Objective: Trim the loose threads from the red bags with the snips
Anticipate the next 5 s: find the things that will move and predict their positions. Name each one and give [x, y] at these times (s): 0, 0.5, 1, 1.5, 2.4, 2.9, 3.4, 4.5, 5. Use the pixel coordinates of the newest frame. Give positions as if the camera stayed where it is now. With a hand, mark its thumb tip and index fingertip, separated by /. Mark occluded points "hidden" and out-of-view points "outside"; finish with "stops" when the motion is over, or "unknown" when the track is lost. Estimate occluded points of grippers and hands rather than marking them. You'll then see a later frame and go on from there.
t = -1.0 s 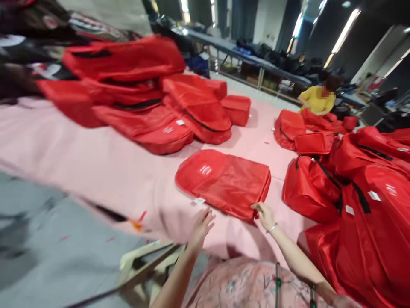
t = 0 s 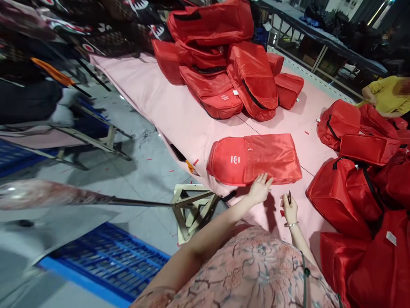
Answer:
red bag: [255, 159] [274, 175] [276, 174] [276, 174] [274, 175] [273, 174] [273, 173] [271, 174] [266, 178]
thread snips: [290, 198] [284, 213] [279, 218] [279, 216] [263, 184] [262, 183] [273, 171] [263, 183] [323, 168]
left hand: [269, 188]/[272, 179] [264, 198]/[267, 196] [272, 206]/[272, 207] [272, 206]/[272, 208] [255, 182]/[255, 180] [254, 182]/[254, 181] [256, 181]/[256, 176] [259, 174]/[258, 177] unknown
right hand: [285, 195]/[282, 199] [283, 213]/[282, 214] [279, 219]/[279, 217] [279, 217]/[278, 217] [262, 186]/[266, 186] [261, 185]/[265, 185] [273, 172]/[269, 176] [263, 184]/[264, 185] [318, 167]/[322, 168]

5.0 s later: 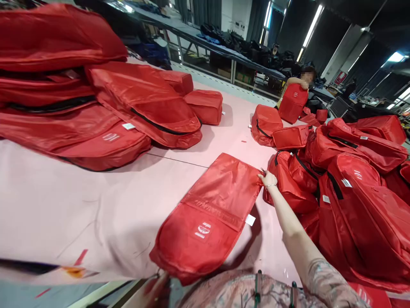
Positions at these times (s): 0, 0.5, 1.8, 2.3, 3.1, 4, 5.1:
red bag: [210, 216] [203, 188] [174, 197] [173, 195] [171, 196] [169, 196] [167, 195]
thread snips: [263, 173] [251, 217] [203, 227] [201, 223] [195, 225] [194, 230] [188, 236]
right hand: [259, 175]/[264, 173] [250, 215]/[250, 212] [206, 227]/[205, 223] [201, 224]/[197, 224] [199, 223]/[193, 224] [197, 229]/[195, 225] [186, 239]/[192, 234]

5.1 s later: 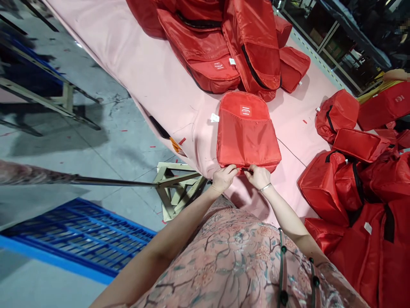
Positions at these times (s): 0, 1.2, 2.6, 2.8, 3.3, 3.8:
red bag: [247, 133] [247, 133] [254, 134] [252, 138] stops
thread snips: [247, 170] [249, 171] [282, 168] [280, 173] [270, 177] [266, 176]
left hand: [235, 172]/[239, 171] [235, 172]/[239, 170] [267, 166]/[267, 166] [259, 171]/[260, 173] stops
right hand: [246, 172]/[249, 171] [247, 171]/[249, 170] [284, 171]/[284, 166] [282, 176]/[282, 171] [274, 178]/[272, 174] [270, 176]/[268, 173]

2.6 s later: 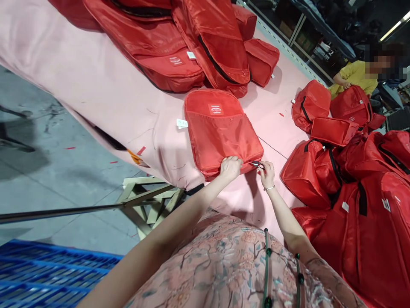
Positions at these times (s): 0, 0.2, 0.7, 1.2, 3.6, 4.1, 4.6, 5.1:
red bag: [221, 133] [219, 137] [219, 140] [219, 139] [229, 140] [245, 157] [244, 148] [245, 144]
thread snips: [257, 165] [255, 170] [246, 176] [242, 175] [251, 171] [277, 179] [266, 170] [268, 174]
left hand: [240, 165]/[241, 165] [233, 172]/[234, 173] [232, 173]/[231, 175] [232, 173]/[232, 175] [218, 146]/[215, 152] [245, 164]/[250, 163] [245, 166]/[249, 166] [246, 173]/[245, 175]
right hand: [259, 167]/[259, 162] [258, 173]/[257, 167] [250, 176]/[248, 172] [246, 175]/[244, 172] [250, 171]/[247, 171] [269, 174]/[266, 181] [260, 167]/[262, 166] [269, 177]/[268, 173]

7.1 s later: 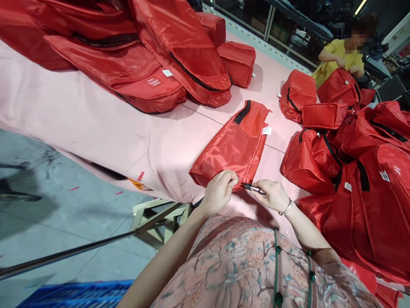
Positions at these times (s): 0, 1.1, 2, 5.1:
red bag: [233, 147] [233, 147] [233, 148] [220, 159]
thread snips: [252, 188] [257, 173] [259, 167] hidden
left hand: [233, 180]/[236, 183] [241, 175]/[238, 177] [245, 164]/[243, 164] [222, 173]/[221, 170]
right hand: [253, 192]/[253, 189] [248, 176]/[253, 178] [252, 168]/[256, 172] unknown

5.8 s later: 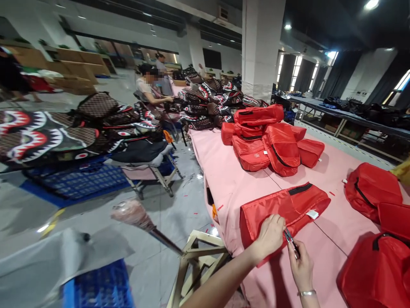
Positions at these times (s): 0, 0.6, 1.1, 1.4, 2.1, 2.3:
thread snips: [291, 242] [291, 237] [297, 243] [294, 246] [277, 237] [275, 235]
left hand: [282, 227]/[284, 228] [285, 225]/[287, 226] [267, 214]/[266, 219] [265, 239]/[265, 234] [260, 243]/[262, 237] [258, 240]/[261, 236]
right hand: [291, 248]/[291, 242] [293, 246]/[292, 240] [296, 248]/[296, 245] [292, 251]/[293, 247] [280, 243]/[278, 235] [277, 241]/[276, 233]

